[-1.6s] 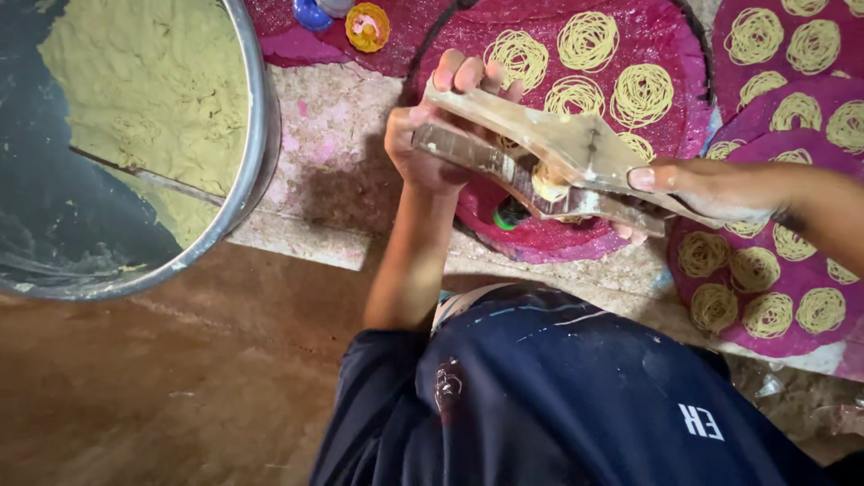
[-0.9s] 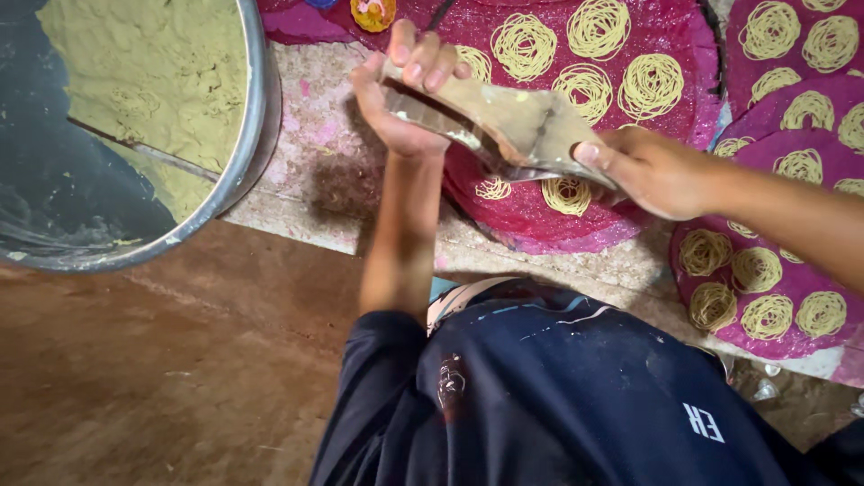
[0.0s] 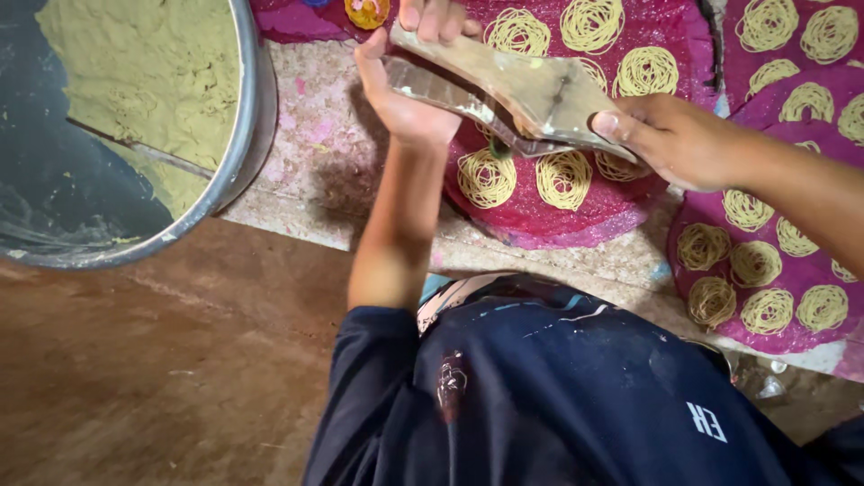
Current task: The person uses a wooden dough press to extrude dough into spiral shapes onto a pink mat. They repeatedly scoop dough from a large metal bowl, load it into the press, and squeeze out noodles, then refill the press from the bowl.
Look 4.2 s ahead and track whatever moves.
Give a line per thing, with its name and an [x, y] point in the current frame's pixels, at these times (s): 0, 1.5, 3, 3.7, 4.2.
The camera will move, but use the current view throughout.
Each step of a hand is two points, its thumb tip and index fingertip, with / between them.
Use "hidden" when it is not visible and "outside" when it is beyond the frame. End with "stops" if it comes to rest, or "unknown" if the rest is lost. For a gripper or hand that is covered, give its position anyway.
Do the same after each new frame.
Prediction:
wooden dough press: [529, 105] [716, 131] outside stops
pink mat with dough spirals: [574, 101] [557, 103] [601, 143] [618, 163] outside
left hand: [392, 31]/[424, 27] [433, 209]/[446, 172] [439, 161]/[426, 135] [449, 127]/[439, 126] [709, 51]/[691, 38]
right hand: [602, 123]/[602, 141] [745, 211]/[659, 170] [697, 132]/[704, 126] [708, 114]/[715, 108] outside

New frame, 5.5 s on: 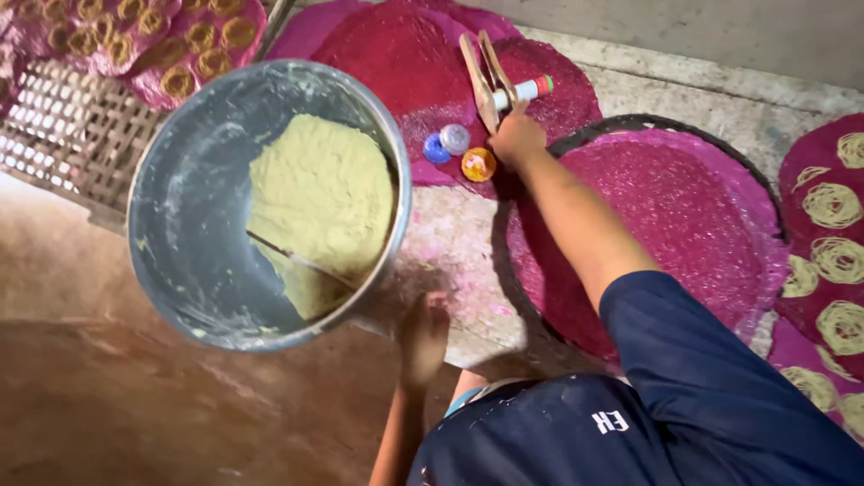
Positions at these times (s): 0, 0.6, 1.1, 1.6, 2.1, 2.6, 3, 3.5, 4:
wooden dough press: [491, 92] [575, 204] [598, 241] [596, 248] [604, 246] [599, 224] [615, 209] [615, 404] [526, 369]
left hand: [442, 307]/[439, 293] [447, 167]/[500, 138] [472, 188]/[508, 197] [466, 190]/[500, 200] [478, 189]/[509, 199] [518, 193]/[555, 205] [532, 269]/[544, 249] [578, 412]/[611, 373] [441, 361]/[444, 312]
right hand: [497, 137]/[527, 101] [635, 226]/[617, 257] [644, 254]/[664, 295] [639, 255]/[661, 293] [651, 251]/[683, 296] [648, 233]/[642, 247] [655, 239]/[643, 236] [666, 439]/[637, 363] [649, 396]/[635, 367]

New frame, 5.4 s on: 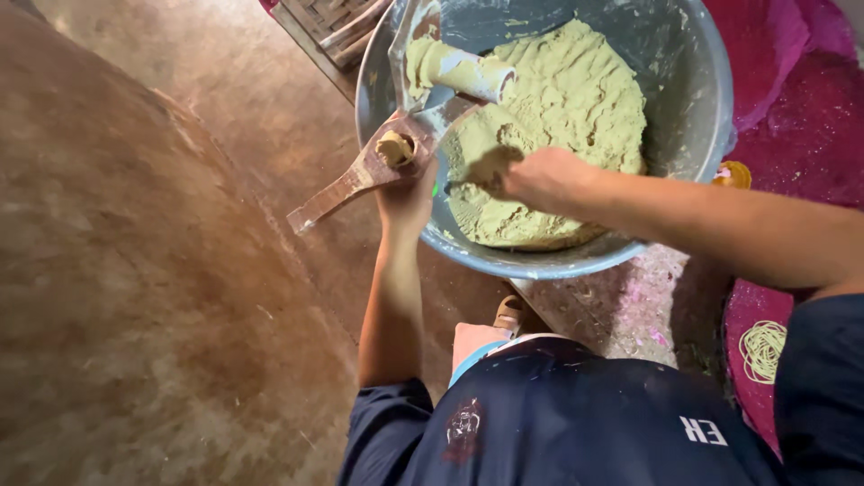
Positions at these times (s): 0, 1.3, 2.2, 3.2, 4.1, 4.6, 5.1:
wooden dough press: [412, 121] [503, 163] [489, 96] [764, 305] outside outside outside
long thin dough knife: [493, 175] [602, 167] [537, 187] [538, 144] stops
round black tray lined with pink mats: [803, 337] [803, 337] [803, 337] [803, 337] [863, 348] [803, 344] [860, 377]
left hand: [433, 150]/[407, 113] [528, 190]/[522, 145] [493, 128]/[465, 58] [671, 323]/[696, 277] [808, 287]/[839, 233] [688, 293]/[681, 259] [842, 270]/outside
right hand: [525, 182]/[527, 179] [706, 191]/[680, 178] [579, 208]/[561, 165] outside outside outside outside/[837, 470]

